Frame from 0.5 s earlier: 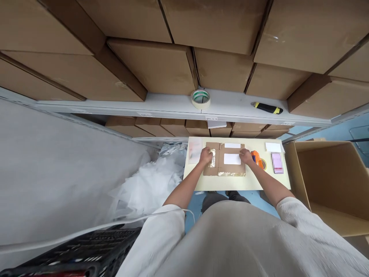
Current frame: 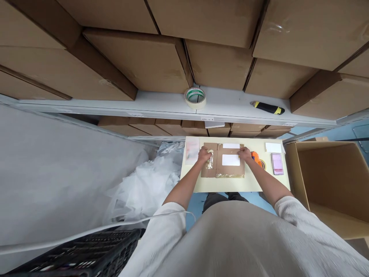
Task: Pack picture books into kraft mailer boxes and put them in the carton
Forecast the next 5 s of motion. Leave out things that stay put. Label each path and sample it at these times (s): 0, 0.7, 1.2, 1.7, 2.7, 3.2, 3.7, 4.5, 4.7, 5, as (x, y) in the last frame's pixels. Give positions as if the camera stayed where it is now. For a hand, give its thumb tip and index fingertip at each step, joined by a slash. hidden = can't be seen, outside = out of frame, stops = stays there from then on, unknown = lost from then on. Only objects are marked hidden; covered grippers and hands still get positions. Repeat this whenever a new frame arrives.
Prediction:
orange and blue tape dispenser: (258, 160) (258, 160) (258, 160) (258, 160) (258, 160) (256, 161) (255, 159) (233, 156) stops
left hand: (212, 154)/(207, 149) (204, 143)/(203, 142) (211, 157)/(210, 152) (209, 161)/(209, 153) (221, 167)/(222, 159) (231, 171)/(234, 166) (230, 171)/(234, 166) (219, 172)/(223, 168) stops
right hand: (239, 152)/(240, 148) (244, 154)/(245, 151) (241, 158)/(240, 159) unknown

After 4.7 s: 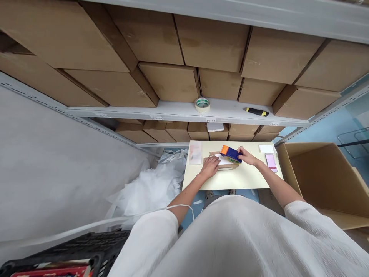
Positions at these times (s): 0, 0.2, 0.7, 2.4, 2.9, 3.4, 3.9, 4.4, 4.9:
orange and blue tape dispenser: (231, 154) (232, 155) (232, 154) (224, 156) (222, 157) (221, 156) (222, 156) (224, 157) (250, 157)
left hand: (218, 167)/(222, 163) (218, 167)/(222, 163) (217, 166)/(221, 162) (203, 156)/(197, 152) (204, 160)/(199, 156) (209, 160)/(205, 156) (215, 165)/(216, 150) stops
right hand: (237, 158)/(239, 153) (237, 163)/(240, 155) (237, 161)/(239, 153) (233, 162)/(229, 155) (233, 160)/(225, 151) (233, 160)/(225, 150) (231, 160)/(226, 153) (234, 162)/(229, 157) (259, 161)/(256, 157)

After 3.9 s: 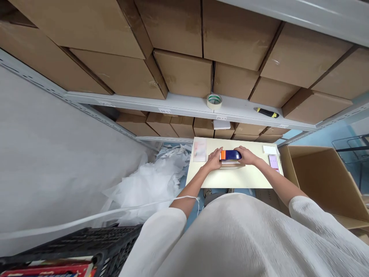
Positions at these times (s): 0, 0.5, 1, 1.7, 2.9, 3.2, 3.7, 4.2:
orange and blue tape dispenser: (231, 155) (234, 156) (258, 157) (263, 158) (260, 159) (259, 159) (262, 160) (263, 162)
left hand: (220, 164)/(223, 148) (221, 166)/(222, 148) (220, 165)/(222, 149) (220, 165)/(222, 149) (221, 166)/(223, 150) (221, 166)/(223, 150) (226, 160)/(220, 149) (222, 154)/(219, 151)
right hand: (238, 160)/(233, 152) (241, 161)/(236, 156) (265, 162)/(262, 157) (269, 162)/(264, 158) unknown

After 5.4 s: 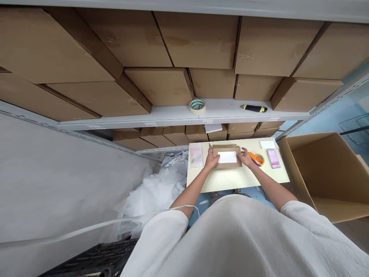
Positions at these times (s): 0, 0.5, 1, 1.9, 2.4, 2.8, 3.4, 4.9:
left hand: (219, 155)/(211, 146) (214, 151)/(209, 148) (212, 155)/(209, 150) (215, 162)/(217, 161) (218, 168)/(216, 156) (201, 155)/(202, 151) (197, 157)/(189, 156) unknown
right hand: (237, 152)/(240, 148) (243, 151)/(243, 149) (243, 153)/(241, 155) (236, 154)/(235, 144) (235, 166)/(232, 145) unknown

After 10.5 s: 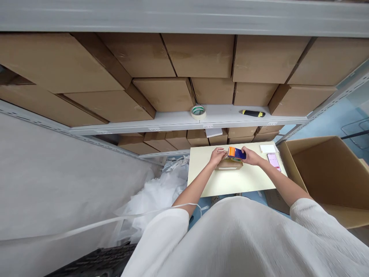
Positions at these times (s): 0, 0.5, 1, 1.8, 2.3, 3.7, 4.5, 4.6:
orange and blue tape dispenser: (237, 154) (232, 156) (237, 153) (230, 156) (231, 156) (264, 157) (250, 157) (249, 157)
left hand: (226, 151)/(224, 150) (221, 155)/(218, 149) (208, 154)/(201, 151) (209, 159)/(204, 157) (214, 158)/(210, 156) (222, 166)/(222, 151) stops
right hand: (242, 160)/(243, 154) (241, 162)/(239, 155) (245, 158)/(244, 152) (241, 157)/(238, 154) (241, 159)/(237, 155) (271, 161)/(267, 157) (255, 161)/(250, 156) (254, 160)/(250, 156)

